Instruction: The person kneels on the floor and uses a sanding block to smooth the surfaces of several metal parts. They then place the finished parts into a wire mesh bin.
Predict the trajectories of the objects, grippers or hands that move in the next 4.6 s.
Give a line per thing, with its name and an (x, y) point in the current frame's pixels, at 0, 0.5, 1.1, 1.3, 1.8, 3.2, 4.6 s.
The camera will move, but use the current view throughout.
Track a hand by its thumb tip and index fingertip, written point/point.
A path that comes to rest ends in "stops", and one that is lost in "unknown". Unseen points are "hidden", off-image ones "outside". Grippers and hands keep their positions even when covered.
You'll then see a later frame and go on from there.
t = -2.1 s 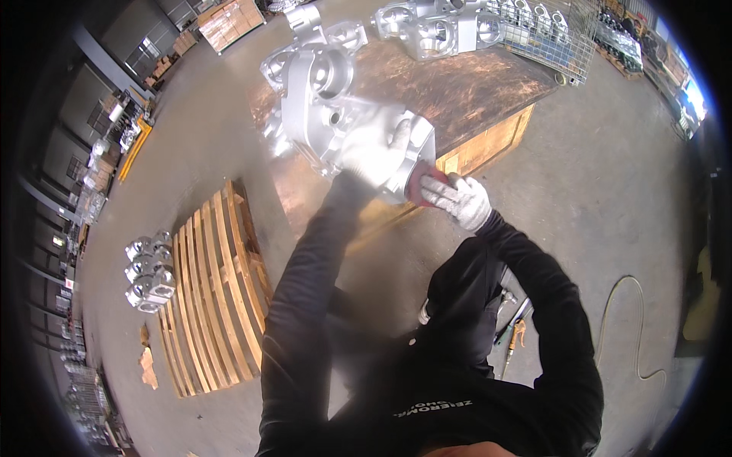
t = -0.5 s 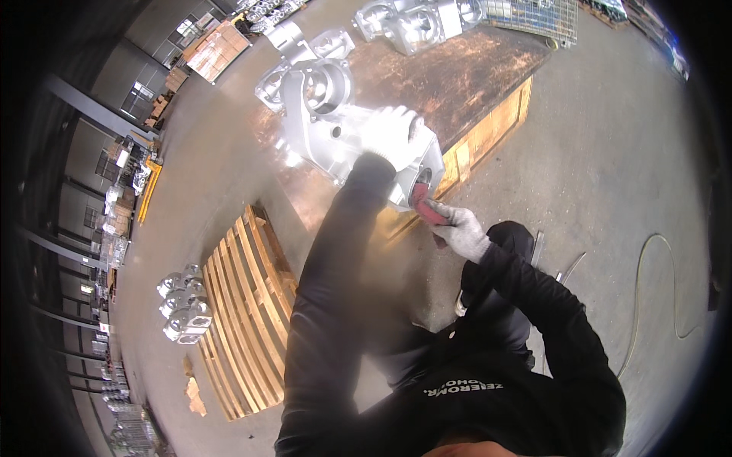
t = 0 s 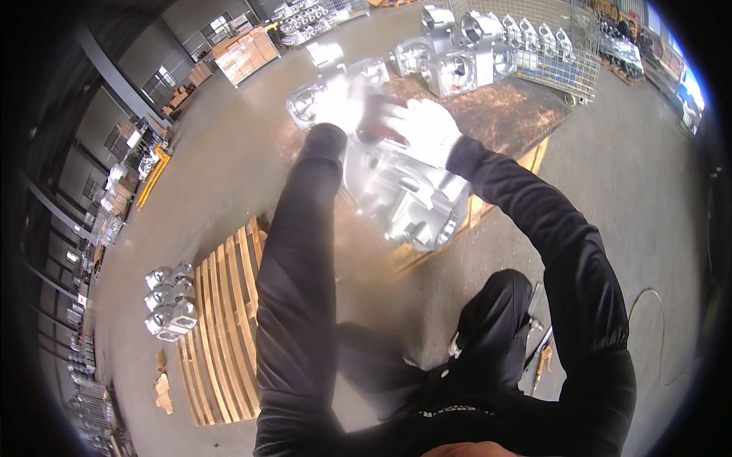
maroon abrasive sanding pad: (383, 119) (376, 144) (370, 146) (371, 141) (367, 126) (459, 234) (323, 239)
left hand: (360, 81)/(351, 74) (353, 82)/(361, 85) (346, 78)/(356, 82) (348, 80)/(355, 83) (351, 82)/(359, 83) (376, 93)/(372, 91) (295, 188)/(300, 188)
right hand: (409, 138)/(393, 121) (386, 148)/(377, 140) (384, 149)/(376, 140) (383, 148)/(379, 140) (365, 128)/(364, 122) (451, 249)/(446, 225) (317, 243)/(318, 244)

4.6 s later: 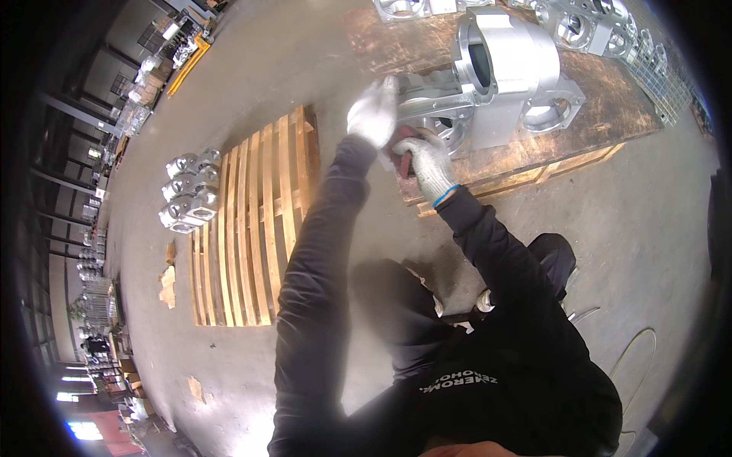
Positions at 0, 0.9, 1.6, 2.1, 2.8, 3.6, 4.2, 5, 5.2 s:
maroon abrasive sanding pad: (403, 149) (389, 152) (417, 153) (455, 127) (455, 137) (510, 170) (545, 112) (529, 141) (529, 141)
silver metal casting: (486, 91) (472, 92) (487, 96) (489, 90) (487, 98) (479, 98) (493, 105) (511, 119) (508, 115)
left hand: (389, 79)/(389, 81) (374, 91)/(371, 81) (424, 158)/(416, 148) (459, 137)/(452, 128) (454, 140)/(447, 132) (515, 189)/(498, 175) (558, 87)/(530, 75) (566, 102)/(537, 95) (559, 98)/(534, 89)
right hand: (395, 151)/(394, 152) (387, 166)/(388, 144) (514, 106)/(532, 98) (509, 11)/(515, 5) (505, 22)/(509, 13) (514, 183)/(498, 176) (546, 125)/(547, 119) (526, 155)/(531, 144) (536, 146)/(535, 137)

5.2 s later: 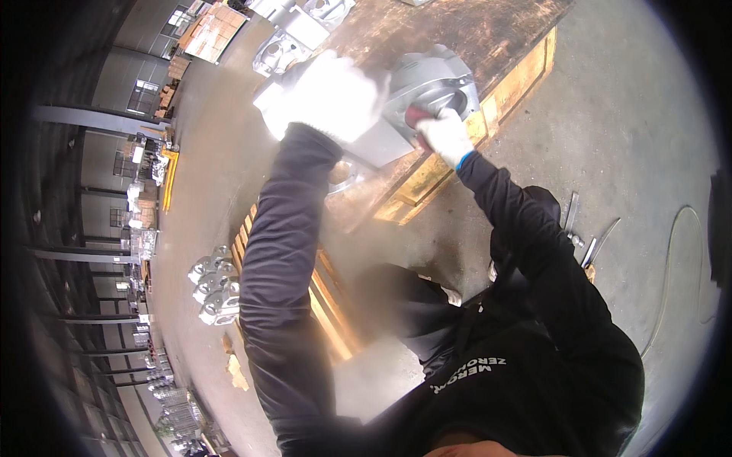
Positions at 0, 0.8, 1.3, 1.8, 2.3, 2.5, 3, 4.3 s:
maroon abrasive sanding pad: (419, 121) (446, 113) (438, 121) (452, 99) (444, 110) (461, 108) (455, 109) (438, 167)
silver metal casting: (372, 120) (358, 126) (358, 126) (360, 124) (360, 121) (360, 124) (361, 117) (351, 129)
left hand: (380, 82)/(355, 94) (424, 137)/(409, 132) (443, 114)/(434, 103) (467, 120)/(462, 113) (431, 101)/(433, 97) (457, 101)/(455, 95) (452, 107)/(444, 97) (258, 83)/(225, 77)
right hand: (426, 121)/(424, 112) (448, 102)/(440, 90) (502, 73)/(511, 54) (432, 43)/(441, 28) (424, 43)/(440, 27) (426, 45)/(442, 28) (456, 29)/(454, 22) (462, 181)/(437, 169)

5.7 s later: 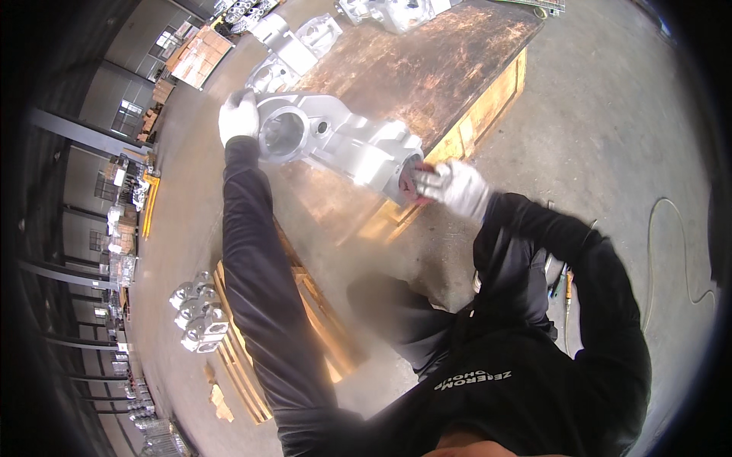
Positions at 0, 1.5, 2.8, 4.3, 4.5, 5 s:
maroon abrasive sanding pad: (416, 182) (266, 136) (415, 125) (381, 81) (511, 134) hidden
silver metal casting: (341, 143) (343, 156) (328, 155) (342, 135) (351, 138) (310, 150)
left hand: (249, 92)/(249, 91) (256, 94)/(253, 90) (242, 107)/(247, 102) (256, 96)/(254, 93) (262, 92)/(261, 97) (270, 94)/(260, 107)
right hand: (433, 191)/(417, 181) (310, 139)/(297, 136) (409, 133)/(405, 140) (418, 68)/(416, 60) (532, 133)/(539, 119) (567, 180)/(579, 169)

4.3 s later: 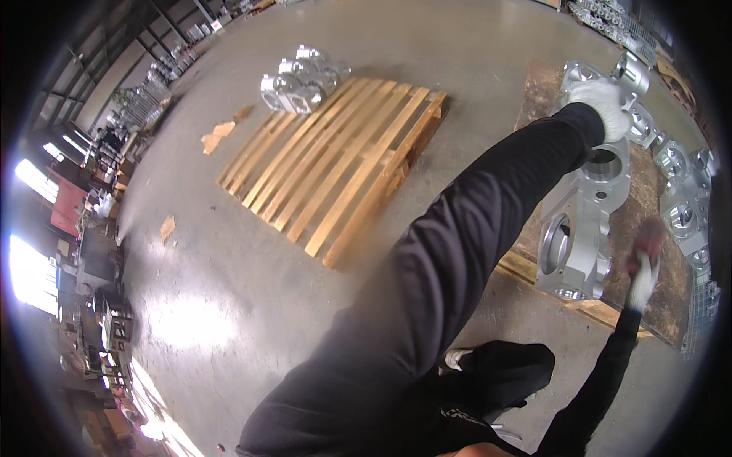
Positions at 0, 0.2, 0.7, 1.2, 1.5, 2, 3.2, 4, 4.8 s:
maroon abrasive sanding pad: (646, 246) (604, 360) hidden hidden hidden (494, 389) stops
silver metal casting: (589, 206) (586, 213) (573, 172) (578, 185) (555, 175) (508, 147) (277, 116) (265, 113) (266, 113)
left hand: (621, 119)/(616, 108) (622, 122)/(612, 115) (628, 138)/(609, 122) (607, 167)/(588, 170) (583, 173)/(561, 184) (533, 88)/(517, 118) (274, 100)/(273, 111) (260, 103)/(261, 110) (257, 95)/(258, 105)
right hand: (644, 255)/(648, 248) (600, 371)/(609, 372) (561, 409)/(569, 417) (635, 216)/(606, 206) (581, 205)/(595, 210) (547, 163)/(575, 168) (279, 102)/(280, 109) (262, 108)/(265, 108) (268, 112)/(269, 116)

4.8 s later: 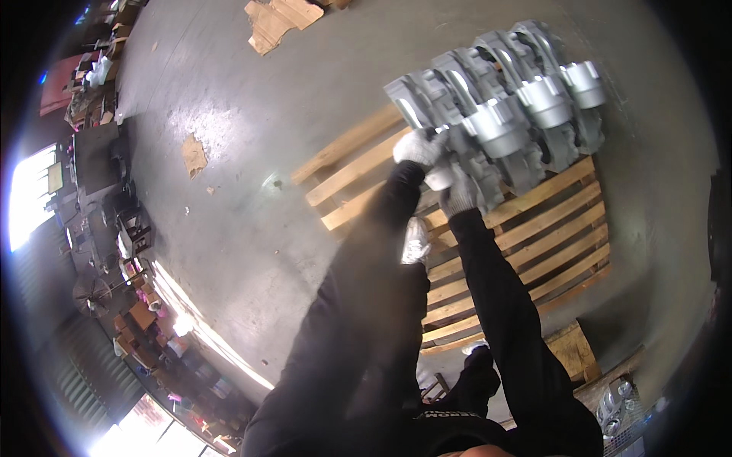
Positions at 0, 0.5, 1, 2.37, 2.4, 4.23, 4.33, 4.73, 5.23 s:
silver metal casting: (437, 146) (453, 147) stops
silver metal casting: (618, 406) (618, 406) (618, 406) (618, 406) (618, 406) (572, 428) (560, 435) (527, 453) outside
silver metal casting: (565, 450) (565, 450) (565, 450) (565, 450) (565, 450) outside outside outside outside
left hand: (448, 131)/(434, 134) (371, 374)/(363, 366) (411, 393)/(409, 394) (521, 405)/(519, 403) (528, 407)/(525, 404) (582, 422)/(584, 418) (563, 434)/(567, 427) (524, 454)/(527, 445) outside
right hand: (447, 166)/(442, 166) (534, 372)/(535, 375) (495, 420)/(496, 417) (524, 446)/(520, 442) (530, 444)/(527, 440) (521, 449)/(519, 445) (521, 448)/(519, 445) (522, 446)/(517, 443) (473, 456)/(470, 455)

